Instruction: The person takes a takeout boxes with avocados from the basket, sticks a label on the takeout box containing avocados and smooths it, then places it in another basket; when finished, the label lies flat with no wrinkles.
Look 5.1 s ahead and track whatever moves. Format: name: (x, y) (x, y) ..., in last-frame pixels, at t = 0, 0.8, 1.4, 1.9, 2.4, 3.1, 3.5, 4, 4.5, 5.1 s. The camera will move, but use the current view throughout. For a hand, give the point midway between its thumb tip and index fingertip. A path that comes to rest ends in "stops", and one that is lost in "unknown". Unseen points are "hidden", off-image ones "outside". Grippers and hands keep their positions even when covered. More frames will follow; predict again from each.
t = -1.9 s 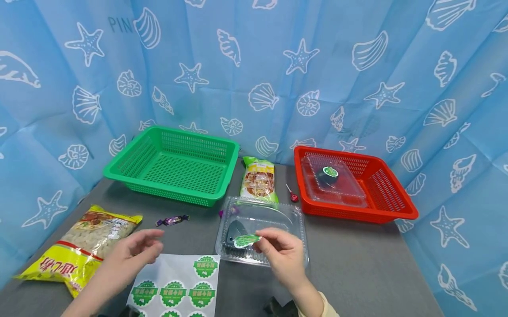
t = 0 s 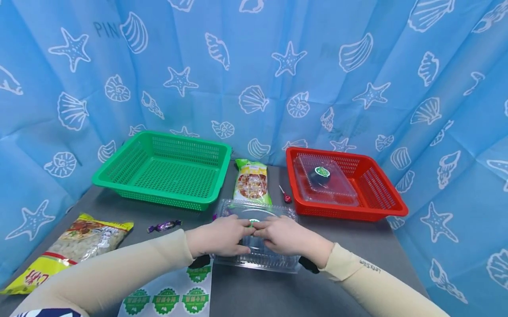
clear takeout box with avocado: (256, 237) (257, 237) (259, 239) (259, 240) (259, 240) (263, 243) (275, 222) (346, 164) (389, 167) (380, 176)
round green label: (253, 224) (254, 227) (259, 225) (259, 224) (258, 224) (260, 227) (273, 205) (347, 151) (392, 155) (380, 165)
left hand: (258, 241) (235, 253) (235, 233) (172, 195) (163, 195) stops
right hand: (262, 238) (285, 241) (284, 247) (304, 226) (299, 232) (305, 236) (323, 216) (389, 174) (430, 183) (425, 186)

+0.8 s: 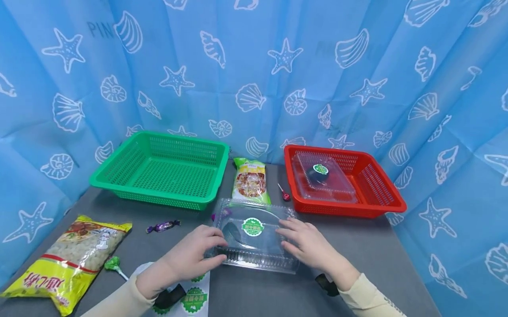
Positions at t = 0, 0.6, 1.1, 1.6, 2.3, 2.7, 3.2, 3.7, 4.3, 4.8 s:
clear takeout box with avocado: (254, 236) (257, 238) (257, 239) (257, 239) (261, 242) (272, 220) (343, 162) (387, 164) (377, 173) (375, 173)
round green label: (252, 226) (257, 224) (257, 223) (256, 223) (258, 226) (270, 204) (344, 149) (389, 152) (378, 162) (374, 162)
left hand: (233, 252) (233, 232) (170, 195) (161, 195) stops
right hand: (283, 239) (282, 245) (302, 224) (297, 230) (304, 234) (321, 214) (387, 171) (427, 179) (422, 182) (419, 181)

